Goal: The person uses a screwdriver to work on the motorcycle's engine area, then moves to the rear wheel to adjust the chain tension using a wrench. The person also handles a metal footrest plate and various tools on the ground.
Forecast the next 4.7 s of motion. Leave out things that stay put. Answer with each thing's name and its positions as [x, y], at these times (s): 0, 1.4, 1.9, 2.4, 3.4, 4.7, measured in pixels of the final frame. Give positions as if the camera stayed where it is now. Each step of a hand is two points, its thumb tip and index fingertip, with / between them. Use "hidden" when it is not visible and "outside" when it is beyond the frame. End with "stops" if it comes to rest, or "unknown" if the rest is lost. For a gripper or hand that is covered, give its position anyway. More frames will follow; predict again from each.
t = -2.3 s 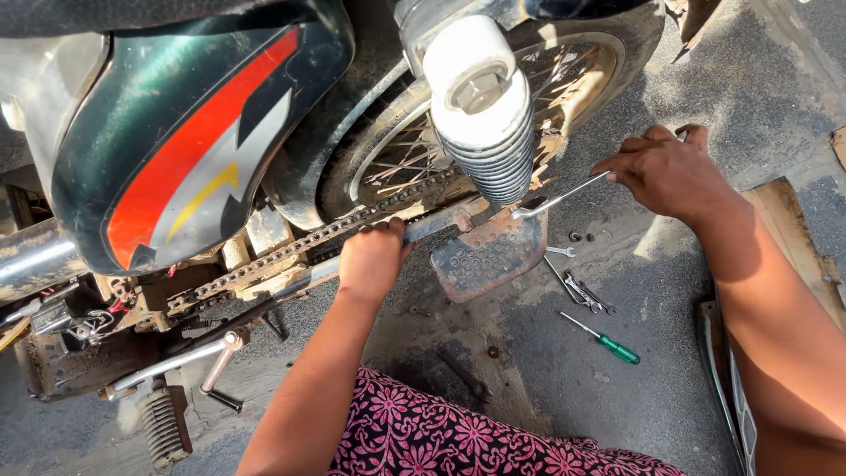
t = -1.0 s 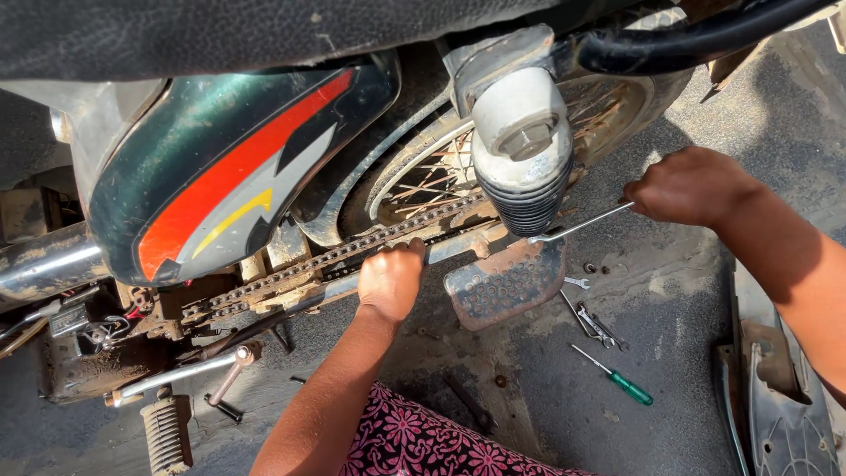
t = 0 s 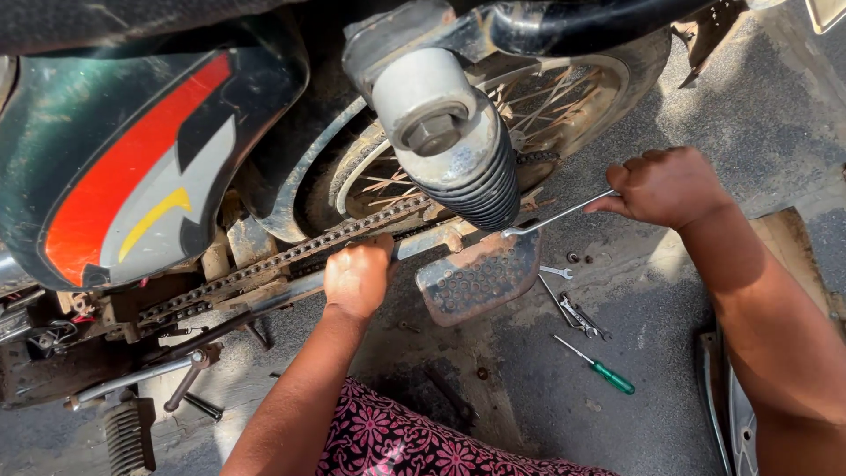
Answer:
long silver ring wrench: [576, 209] [571, 212] [574, 208] [578, 208] [614, 200] [466, 278]
left hand: [396, 261]/[380, 250] [394, 264]/[379, 255] [374, 253]/[378, 254] [410, 278]/[386, 250] [551, 176]/[492, 120] [533, 168]/[482, 107]
right hand: [591, 214]/[641, 189] [590, 219]/[638, 195] [599, 220]/[639, 192] [608, 200]/[633, 186] [625, 203]/[651, 197] [416, 315]/[434, 309]

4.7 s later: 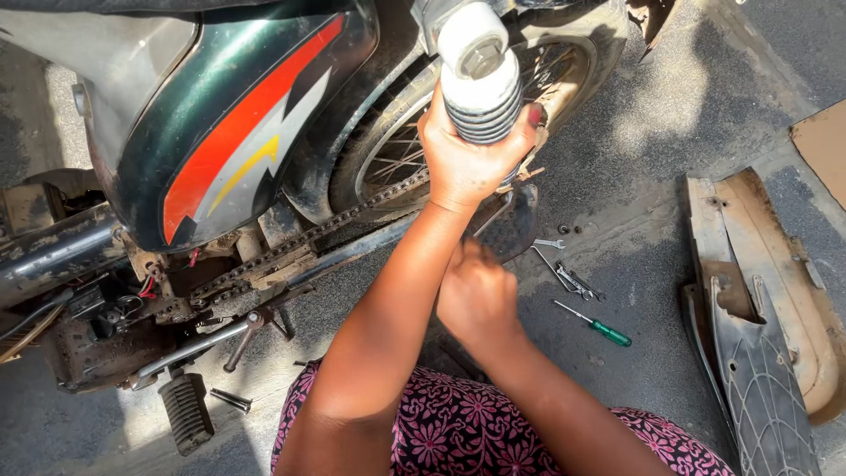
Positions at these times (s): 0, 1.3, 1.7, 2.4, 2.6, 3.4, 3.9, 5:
long silver ring wrench: [481, 227] [471, 248] [469, 256] [554, 233] [589, 240] [578, 171] [564, 178] [578, 189]
right hand: [441, 264]/[456, 257] [431, 279]/[411, 287] [431, 287]/[421, 299] [575, 281]/[567, 281] [631, 266]/[628, 256] [623, 152]/[615, 144] [616, 161]/[604, 152] [630, 185]/[619, 171]

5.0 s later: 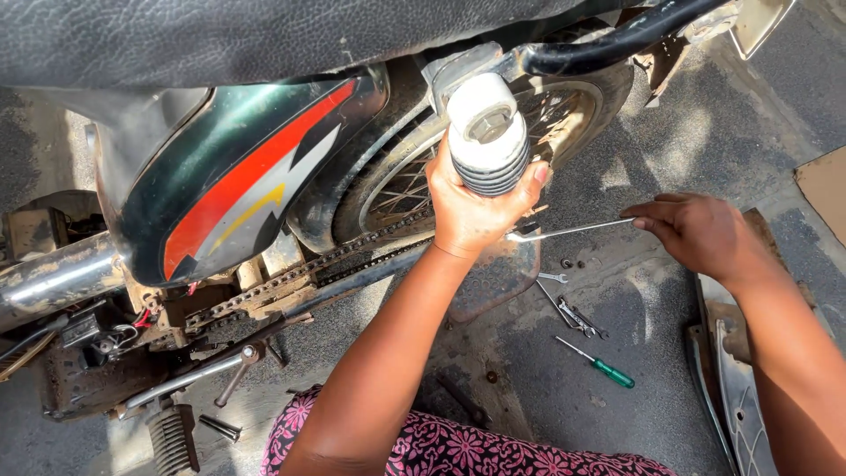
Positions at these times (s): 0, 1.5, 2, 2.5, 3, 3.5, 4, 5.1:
long silver ring wrench: [582, 229] [586, 223] [589, 222] [581, 220] [560, 199] [502, 233] [456, 265] [461, 268]
left hand: [545, 167]/[502, 119] [541, 170]/[499, 117] [544, 170]/[503, 120] [541, 168]/[502, 117] [538, 161]/[494, 111] [533, 163]/[493, 113] [388, 269]/[406, 274] [425, 297]/[415, 308]
right hand: [634, 228]/[623, 212] [642, 215]/[626, 203] [650, 214]/[638, 205] [638, 208]/[627, 201] [607, 171]/[597, 163] [481, 299]/[474, 287] [406, 307]/[407, 284] [455, 311]/[446, 304]

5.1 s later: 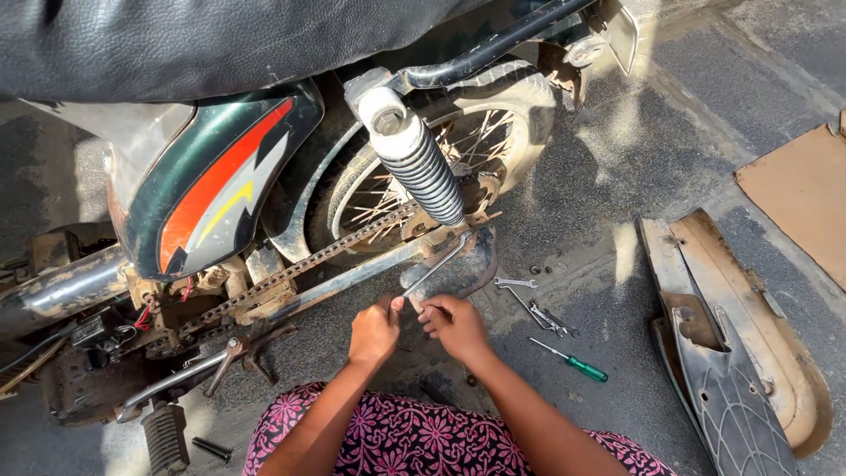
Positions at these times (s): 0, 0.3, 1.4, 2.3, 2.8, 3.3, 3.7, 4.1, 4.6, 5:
long silver ring wrench: [431, 271] [431, 270] [435, 277] [593, 263] [603, 259] [596, 258] [493, 296] [403, 343] [406, 323] [406, 321]
left hand: [400, 298]/[392, 310] [400, 295]/[391, 310] [399, 302]/[409, 325] [467, 243]/[471, 242] [468, 236]/[470, 242] [477, 242]/[475, 244] [501, 305]/[507, 311] [397, 320]/[416, 332] [400, 302]/[418, 313] [401, 300]/[419, 312]
right hand: [428, 310]/[420, 305] [432, 313]/[424, 308] [440, 301]/[432, 296] [588, 268]/[578, 262] [599, 261]/[589, 254] [592, 260]/[582, 253] [512, 317]/[507, 318] [475, 265]/[478, 255] [464, 244]/[475, 237] [467, 244]/[475, 241]

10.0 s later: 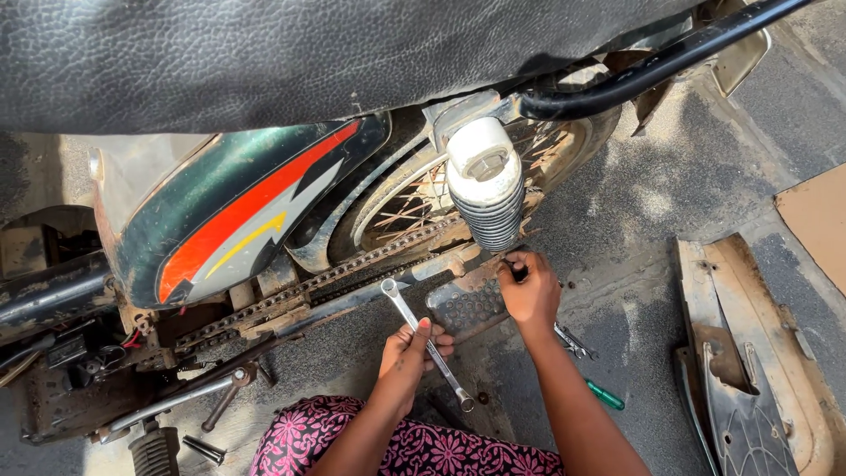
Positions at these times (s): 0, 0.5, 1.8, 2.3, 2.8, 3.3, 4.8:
long silver ring wrench: [428, 344] [425, 339] [443, 359] [439, 355] [434, 354] [434, 355] [458, 345]
rusty metal footrest plate: [471, 300] [471, 300] [524, 324] [511, 344] [499, 333] [506, 333] hidden
left hand: [425, 320]/[440, 334] [420, 316]/[436, 327] [444, 331]/[450, 340] [440, 329]/[443, 320] [435, 328]/[438, 323] [434, 330]/[436, 323] [459, 323]/[461, 307]
right hand: [504, 267]/[514, 261] [561, 258]/[561, 256] [544, 293]/[543, 300] [526, 326]/[527, 334] [514, 326]/[522, 327] [529, 328]/[532, 316] [493, 343]/[489, 357]

